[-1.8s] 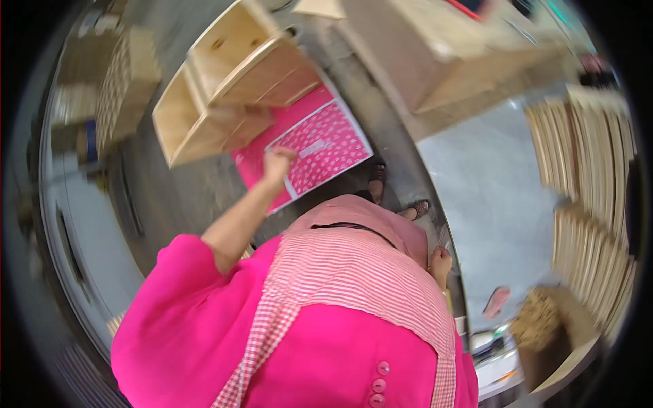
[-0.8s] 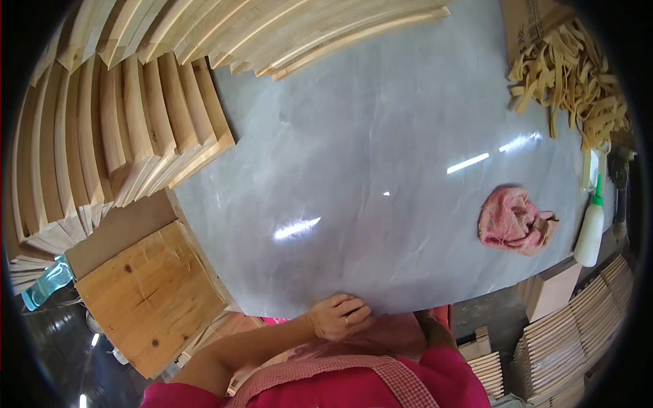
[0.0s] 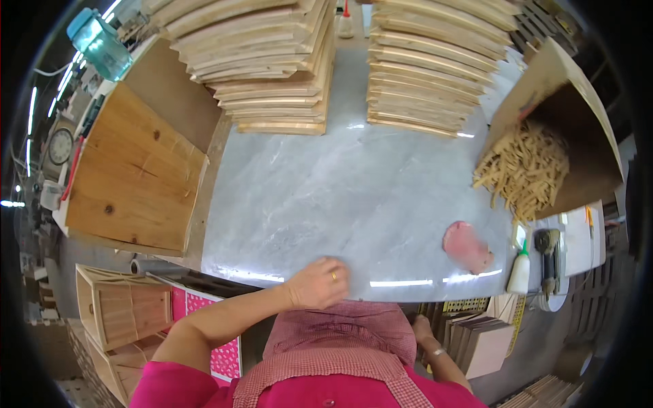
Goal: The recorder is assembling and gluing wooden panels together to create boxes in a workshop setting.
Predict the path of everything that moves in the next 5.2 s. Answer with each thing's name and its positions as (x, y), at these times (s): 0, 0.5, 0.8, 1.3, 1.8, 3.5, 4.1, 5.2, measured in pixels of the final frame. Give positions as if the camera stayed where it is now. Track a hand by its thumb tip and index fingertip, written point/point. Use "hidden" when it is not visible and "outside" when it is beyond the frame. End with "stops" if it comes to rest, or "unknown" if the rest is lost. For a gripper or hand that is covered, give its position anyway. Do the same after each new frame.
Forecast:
tall stack of wooden panels: (260, 56) (260, 56) (256, 41) (260, 45) (264, 43) outside stops
left hand: (341, 292)/(341, 288) (253, 120)/(279, 140) (260, 106)/(277, 135) (265, 108)/(279, 117) (269, 102)/(281, 112) (314, 250)/(305, 250) (429, 228)/(393, 155) (314, 313)/(326, 286)
right hand: (405, 321)/(407, 323) (346, 177)/(364, 152) (315, 134)/(333, 112) (314, 135)/(331, 115) (316, 129)/(330, 111) unknown

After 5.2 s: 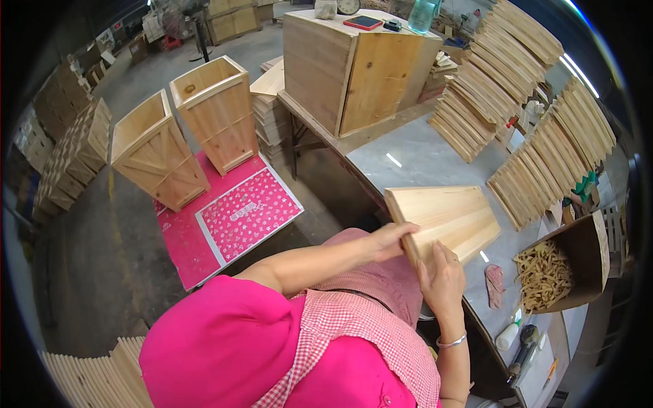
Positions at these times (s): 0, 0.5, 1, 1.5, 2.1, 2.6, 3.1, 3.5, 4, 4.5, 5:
pair of plain framed wooden panels: (444, 221) (427, 221) (424, 226) (422, 223) (429, 225) (429, 224) (434, 186) (411, 215) (422, 213) (409, 211) (424, 210)
left hand: (419, 227)/(423, 226) (381, 219)/(373, 219) (380, 230)/(372, 225) (384, 235)/(370, 215) (369, 227)/(386, 222) (380, 236)/(395, 231) (397, 206)/(396, 194) (367, 213)/(366, 216) (381, 209)/(373, 208) (357, 204)/(351, 197) (384, 201)/(379, 198)
right hand: (426, 264)/(441, 244) (466, 226)/(477, 214) (467, 204)/(473, 204) (471, 200)/(475, 201) (504, 226)/(496, 227) (423, 290)/(424, 298) (424, 310)/(426, 317) (434, 303)/(435, 306) (481, 204)/(486, 203) (461, 199)/(466, 200) (475, 201)/(478, 203)

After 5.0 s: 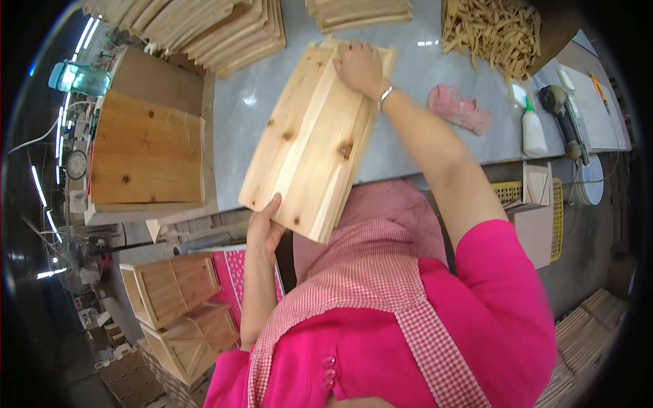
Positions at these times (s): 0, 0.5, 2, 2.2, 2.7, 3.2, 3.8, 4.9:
pair of plain framed wooden panels: (314, 138) (315, 142) (325, 119) (318, 132) (311, 138) (318, 137) (354, 129) (341, 157)
pair of cross-braced wooden panels: hidden hidden hidden hidden hidden (64, 168) (291, 171) (258, 198)
right hand: (337, 63)/(343, 57) (339, 65)/(343, 56) (345, 67)/(340, 59) (344, 65)/(341, 58) (345, 63)/(341, 56) (355, 58)/(349, 51) (365, 53)/(362, 44) (302, 43)/(314, 51)

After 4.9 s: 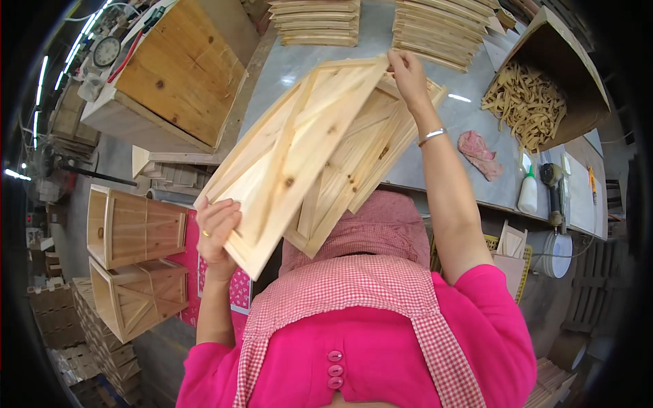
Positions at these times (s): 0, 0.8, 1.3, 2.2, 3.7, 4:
pair of cross-braced wooden panels: (301, 158) (306, 149) (311, 135) (304, 160) (307, 143) (305, 141)
left hand: (243, 224)/(238, 214) (265, 217)/(265, 200) (261, 194)/(260, 182) (246, 210)/(248, 205) (249, 180)/(251, 176) (248, 180)/(250, 176)
right hand: (391, 50)/(390, 60) (394, 35)/(398, 53) (353, 27)/(362, 30) (368, 96)/(383, 91) (363, 83)/(366, 80) (361, 81)/(363, 78)

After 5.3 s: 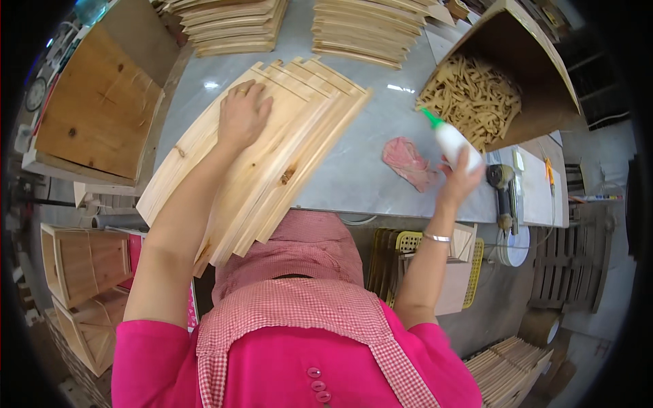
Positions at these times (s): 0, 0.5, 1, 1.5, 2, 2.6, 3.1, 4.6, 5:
white glue bottle with green nozzle: (455, 145) (349, 64) (390, 90) (335, 65) (366, 87) (344, 88) (300, 72) (328, 168) (268, 246)
right hand: (460, 146)/(467, 147) (345, 61)/(368, 55) (388, 88)/(404, 78) (333, 64)/(351, 52) (365, 85)/(382, 76) (343, 90)/(360, 72) (299, 71)/(320, 59) (333, 166)/(350, 158) (269, 249)/(284, 227)

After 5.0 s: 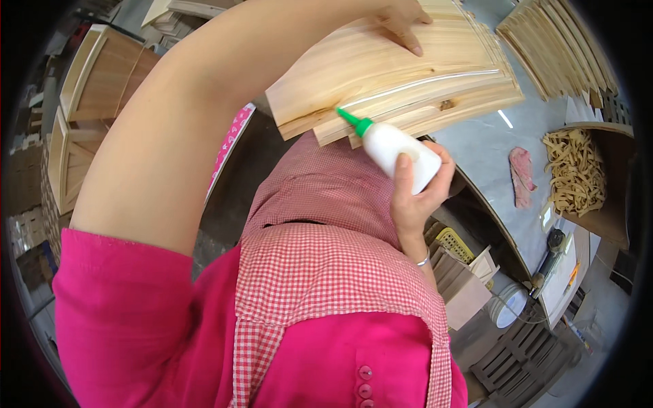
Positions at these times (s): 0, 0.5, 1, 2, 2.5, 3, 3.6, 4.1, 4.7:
white glue bottle with green nozzle: (396, 153) (342, 158) (522, 132) (433, 155) (379, 169) (530, 139) (523, 126) (454, 162) (389, 175)
left hand: (413, 55)/(418, 20) (407, 61)/(417, 24) (391, 62)/(412, 17) (396, 59)/(416, 14) (401, 58)/(418, 17) (383, 62)/(396, 23) (377, 61)/(393, 23) (382, 53)/(397, 19) outside
right hand: (399, 156)/(425, 145) (351, 162)/(379, 138) (532, 139)/(528, 143) (439, 158)/(458, 153) (380, 174)/(407, 156) (537, 144)/(537, 149) (527, 126)/(532, 140) (458, 164)/(474, 165) (398, 181)/(422, 167)

